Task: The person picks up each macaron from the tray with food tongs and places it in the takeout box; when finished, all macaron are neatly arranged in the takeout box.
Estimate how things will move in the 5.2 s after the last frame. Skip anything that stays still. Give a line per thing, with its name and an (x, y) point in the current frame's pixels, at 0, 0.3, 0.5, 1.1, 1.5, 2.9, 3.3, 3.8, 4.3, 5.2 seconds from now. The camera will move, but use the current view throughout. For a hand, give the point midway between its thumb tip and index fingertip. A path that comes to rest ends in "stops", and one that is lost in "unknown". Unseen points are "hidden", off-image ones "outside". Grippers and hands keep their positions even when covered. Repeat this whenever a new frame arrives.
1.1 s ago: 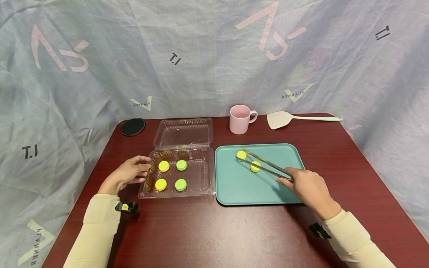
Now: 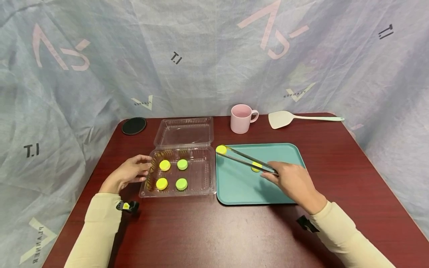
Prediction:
metal food tongs: (253, 162) (241, 163) (233, 165) (225, 166) (226, 166) (249, 164) (261, 165) (270, 170) (282, 177) (287, 180)
yellow macaron: (221, 150) (207, 153) (201, 156) (197, 160) stops
right hand: (269, 177) (257, 176) (251, 177) (238, 176) (238, 175) (262, 174) (273, 177) (286, 185) (295, 192) (300, 195)

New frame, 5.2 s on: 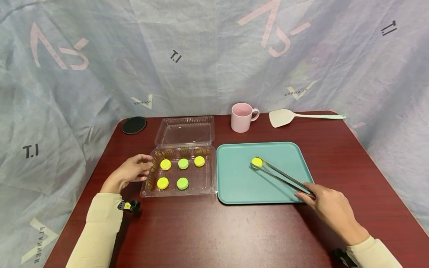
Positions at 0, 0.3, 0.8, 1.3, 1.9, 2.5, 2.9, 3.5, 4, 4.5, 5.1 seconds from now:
metal food tongs: (289, 179) (285, 176) (269, 171) (244, 171) (230, 178) (232, 179) (238, 176) (248, 175) (267, 169) (289, 163) (321, 164)
yellow macaron: (257, 162) (253, 160) (235, 156) (210, 162) (197, 177) (199, 178) stops
right hand: (302, 195) (298, 191) (284, 185) (262, 182) (246, 185) (249, 187) (253, 183) (267, 188) (281, 183) (300, 174) (328, 176)

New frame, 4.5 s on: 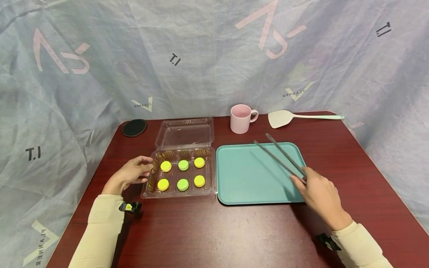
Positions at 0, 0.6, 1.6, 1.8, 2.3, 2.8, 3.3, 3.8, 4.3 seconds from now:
metal food tongs: (288, 162) (320, 163) (324, 170) stops
left hand: (155, 163) (155, 163) (155, 163) (155, 163) (155, 163) (153, 161) (155, 145) (158, 139) (158, 140)
right hand: (299, 174) (327, 175) (332, 186) (331, 189) (331, 186) (290, 155) (241, 141) (219, 132) (211, 134)

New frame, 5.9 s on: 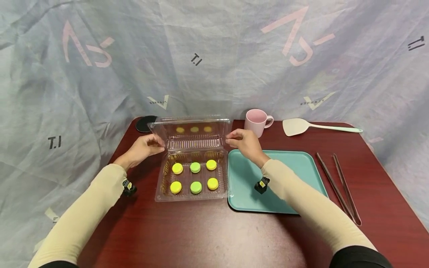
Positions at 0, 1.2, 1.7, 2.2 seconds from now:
clear plastic takeout box: (194, 163) (196, 172) (196, 173) (196, 169)
left hand: (165, 148) (161, 179) (162, 195) (162, 190)
right hand: (229, 140) (234, 182) (231, 190) (230, 189)

